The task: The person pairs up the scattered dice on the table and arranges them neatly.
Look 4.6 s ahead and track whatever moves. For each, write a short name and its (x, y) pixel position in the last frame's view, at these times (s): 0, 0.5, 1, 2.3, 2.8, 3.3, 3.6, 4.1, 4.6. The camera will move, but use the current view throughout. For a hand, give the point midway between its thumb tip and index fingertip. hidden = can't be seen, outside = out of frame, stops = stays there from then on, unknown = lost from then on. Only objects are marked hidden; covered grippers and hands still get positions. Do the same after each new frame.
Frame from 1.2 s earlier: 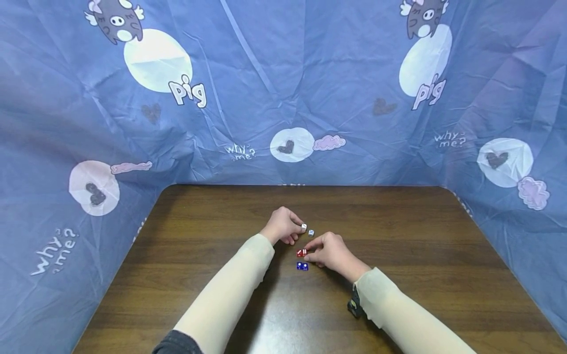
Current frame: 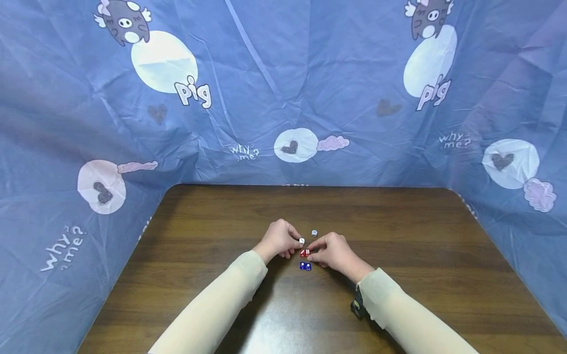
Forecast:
right hand: (303, 251) (303, 251) (303, 251) (313, 237) (310, 227) (308, 230) (308, 231) (309, 232) (303, 240)

